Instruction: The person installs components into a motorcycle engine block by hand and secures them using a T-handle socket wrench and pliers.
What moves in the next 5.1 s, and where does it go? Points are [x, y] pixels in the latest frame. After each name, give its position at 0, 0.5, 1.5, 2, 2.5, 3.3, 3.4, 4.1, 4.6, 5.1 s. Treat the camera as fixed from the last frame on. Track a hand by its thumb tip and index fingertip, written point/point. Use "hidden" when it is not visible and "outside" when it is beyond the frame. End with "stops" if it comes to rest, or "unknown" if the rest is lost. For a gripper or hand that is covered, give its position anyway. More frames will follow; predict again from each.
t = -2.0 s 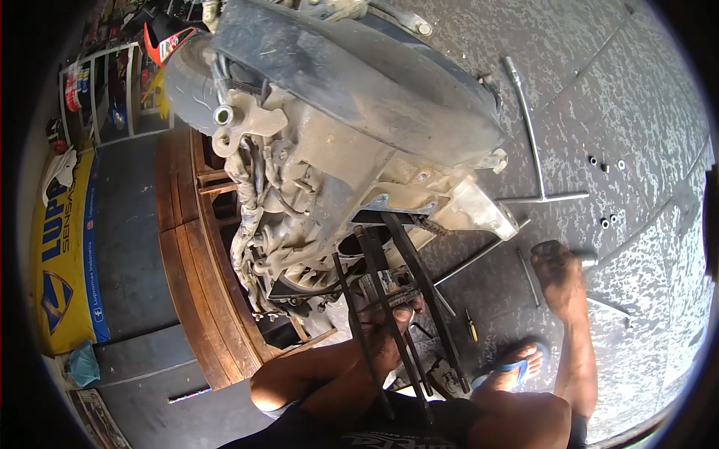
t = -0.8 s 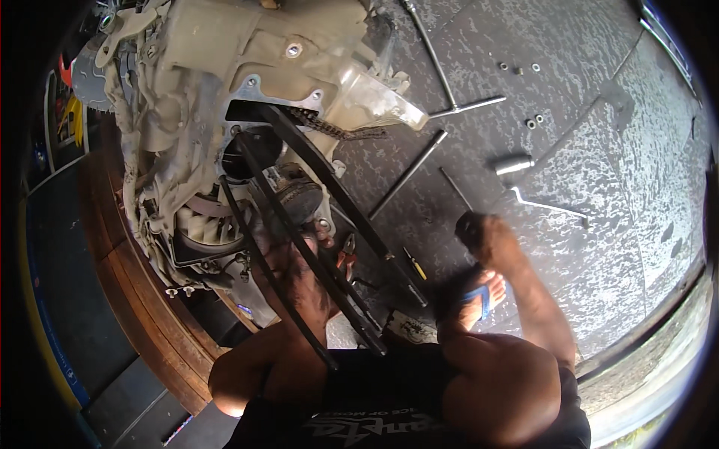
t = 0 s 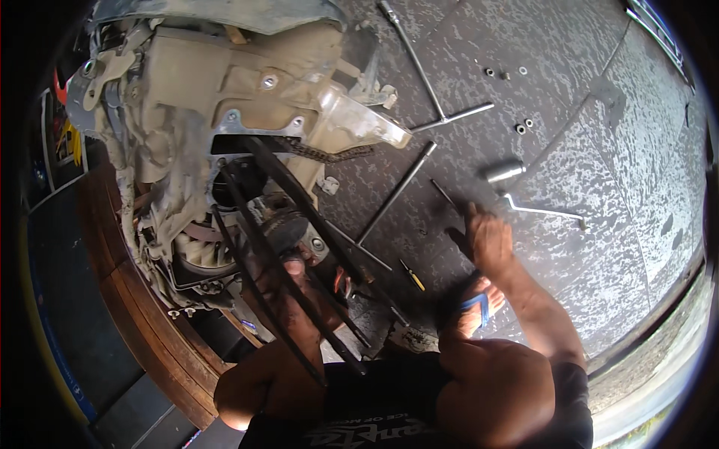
long steel bolt: [449, 201] [428, 169] [312, 127] [304, 158] [293, 170] [268, 235] [269, 232] [278, 232] hidden hidden
left hand: [285, 262]/[277, 241] [294, 272]/[288, 253] [277, 269]/[283, 259] [273, 271]/[281, 257] [275, 266]/[285, 250] [262, 278]/[274, 255] [263, 277]/[275, 252] [294, 263]/[275, 229] [265, 262]/[263, 250] [274, 266]/[262, 244]
right hand: [471, 223]/[474, 210] [476, 175]/[475, 167] [339, 93]/[327, 98] [329, 136]/[322, 130] [319, 236]/[291, 126] [335, 223]/[306, 197] [337, 219]/[306, 199] [358, 223]/[315, 203] [405, 234]/[375, 214] [516, 178]/[512, 158]

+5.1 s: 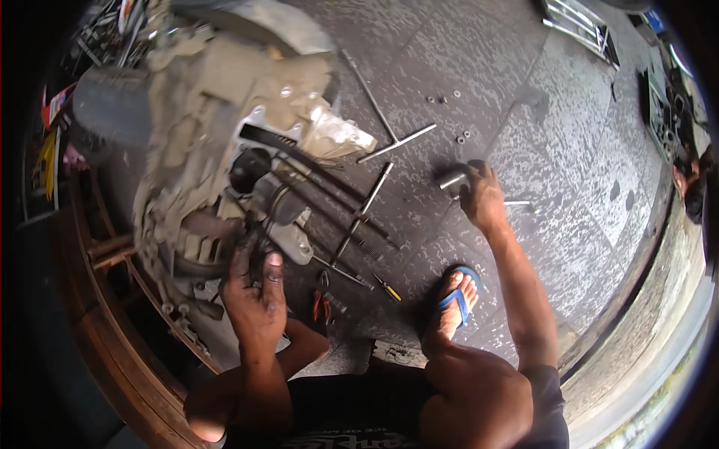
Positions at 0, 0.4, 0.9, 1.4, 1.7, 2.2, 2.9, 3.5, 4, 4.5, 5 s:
chrome deep socket: [453, 180] [426, 203] [291, 292] [259, 280] [261, 269] [267, 233] [273, 236] [264, 246] stops
left hand: [272, 256]/[256, 243] [330, 303]/[327, 293] [273, 296]/[297, 287] [249, 287]/[267, 278] [251, 273]/[267, 266] [265, 238]/[277, 230] [293, 243]/[288, 227] [346, 284]/[344, 278] [362, 272]/[361, 271] [363, 277]/[361, 271] [361, 274]/[357, 267]
right hand: [468, 182]/[461, 167] [426, 207]/[430, 198] [310, 299]/[306, 275] [422, 157]/[415, 134] [390, 147]/[361, 134] [365, 164]/[345, 142] [377, 158]/[358, 145] [467, 158]/[471, 150] [448, 110]/[451, 104] [476, 144]/[474, 133] [477, 144]/[475, 137]

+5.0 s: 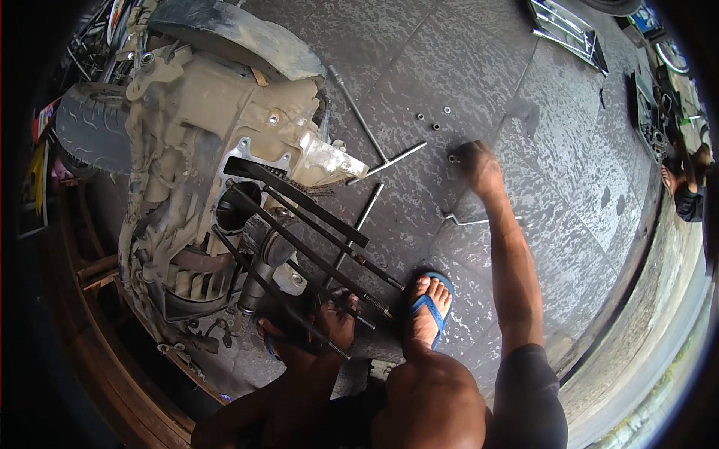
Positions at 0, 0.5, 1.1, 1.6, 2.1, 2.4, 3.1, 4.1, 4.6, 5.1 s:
small steel nut: [453, 158] [455, 157] hidden hidden hidden hidden [237, 325] [245, 309] stops
left hand: [354, 298]/[349, 291] [352, 298]/[352, 292] [356, 295]/[352, 291] [378, 287]/[381, 279] [293, 306]/[311, 300] [248, 297]/[266, 288] [248, 300]/[266, 288] [239, 287]/[251, 281] [242, 300]/[252, 293] [264, 299]/[254, 286]
right hand: [463, 158]/[461, 151] [463, 167]/[461, 157] [456, 165]/[454, 152] [380, 287]/[385, 267] [351, 295]/[348, 282] [336, 243]/[349, 181] [338, 201]/[328, 162] [333, 203]/[323, 174] [338, 200]/[325, 172] [337, 204]/[328, 167]

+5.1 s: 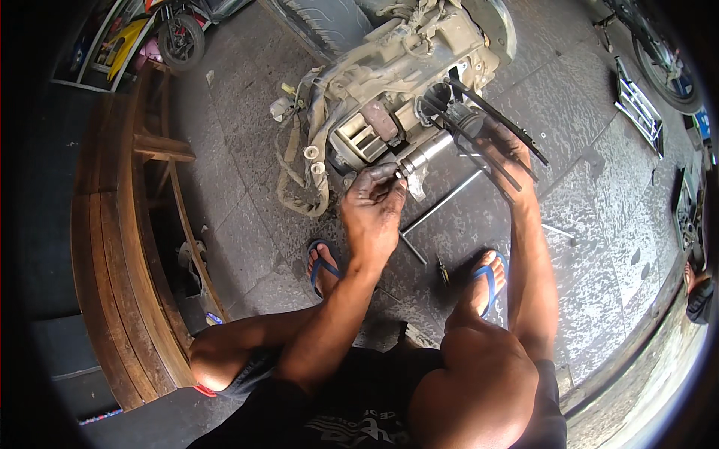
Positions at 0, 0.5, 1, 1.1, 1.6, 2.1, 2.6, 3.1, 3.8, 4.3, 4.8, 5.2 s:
left hand: [402, 182]/[395, 170] [399, 180]/[395, 170] [399, 180]/[400, 179] [400, 180]/[395, 174] [393, 176]/[393, 173] [392, 167]/[400, 179] [390, 165]/[402, 183] [386, 162]/[402, 185] [396, 167]/[396, 178] [412, 159]/[415, 171] [398, 159]/[411, 181] [414, 295]/[398, 295]
right hand: [478, 145]/[478, 120] [479, 145]/[474, 120] [478, 145]/[474, 125] [476, 144]/[474, 124] [476, 144]/[472, 124] [475, 146]/[473, 119] [478, 146]/[473, 119] [480, 144]/[475, 131] [478, 147]/[475, 123] [477, 152]/[476, 122] [529, 272]/[530, 257] [534, 242]/[531, 238]

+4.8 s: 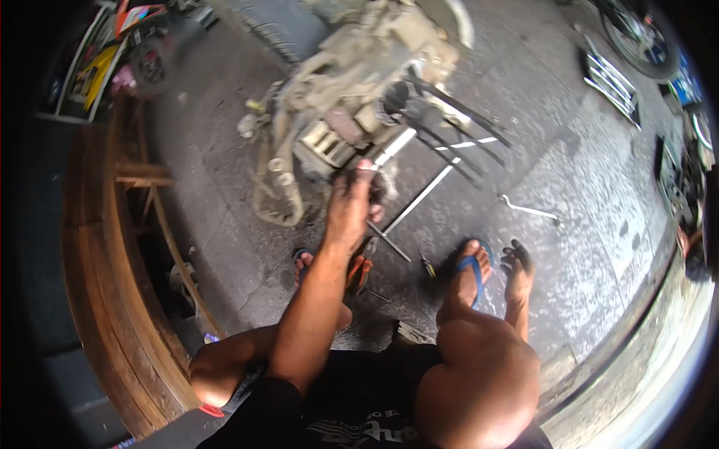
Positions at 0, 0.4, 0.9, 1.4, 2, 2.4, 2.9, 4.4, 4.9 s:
motorcycle engine with rear wheel: [348, 90] [348, 90] [348, 90] [345, 79] [400, 55] [430, 27] [433, 20] stops
chrome deep socket: [393, 146] [530, 43] stops
T-handle socket wrench: hidden hidden hidden hidden hidden hidden [479, 134] [610, 217] [524, 220]
left hand: [361, 161]/[378, 181] [403, 292]/[386, 295] [346, 276]/[340, 280] [226, 90]/[243, 97] [309, 63]/[302, 100] [377, 43]/[364, 66] [359, 179]/[338, 184] [519, 213]/[525, 189] [539, 202]/[537, 189]
right hand: [513, 255]/[512, 241] [515, 225]/[511, 222] [478, 136]/[477, 129] [537, 158]/[520, 123] [584, 70]/[554, 44] [577, 38]/[549, 24] [469, 148]/[464, 137] [623, 269]/[612, 270] [509, 283]/[519, 273]

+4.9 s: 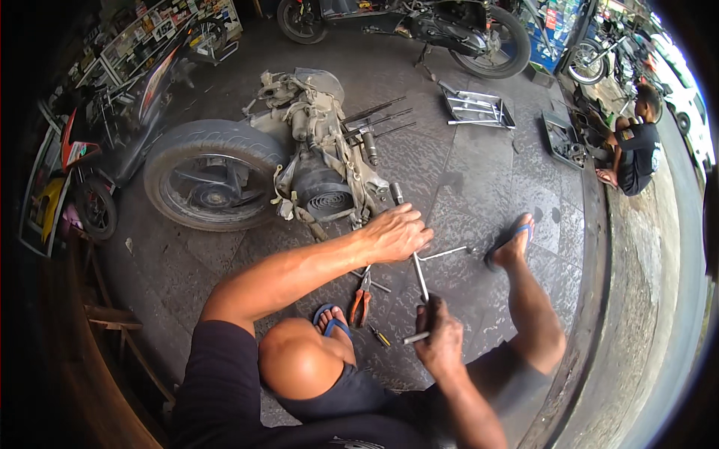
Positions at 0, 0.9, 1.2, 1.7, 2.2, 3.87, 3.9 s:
T-handle socket wrench: [416, 264] [385, 232] [389, 231] [389, 233] [393, 233] [376, 226] [376, 227]
left hand: [424, 246]/[418, 238] [388, 214]/[389, 210] [390, 217]/[389, 213] [389, 217]/[390, 213] [392, 215]/[396, 212] [364, 240]/[359, 237] [364, 239]/[359, 236]
right hand: [425, 311]/[430, 301] [389, 279]/[397, 267] [422, 265]/[391, 265] [396, 289]/[412, 257] [432, 286]/[461, 270] [387, 272]/[387, 276] [387, 272]/[386, 278]

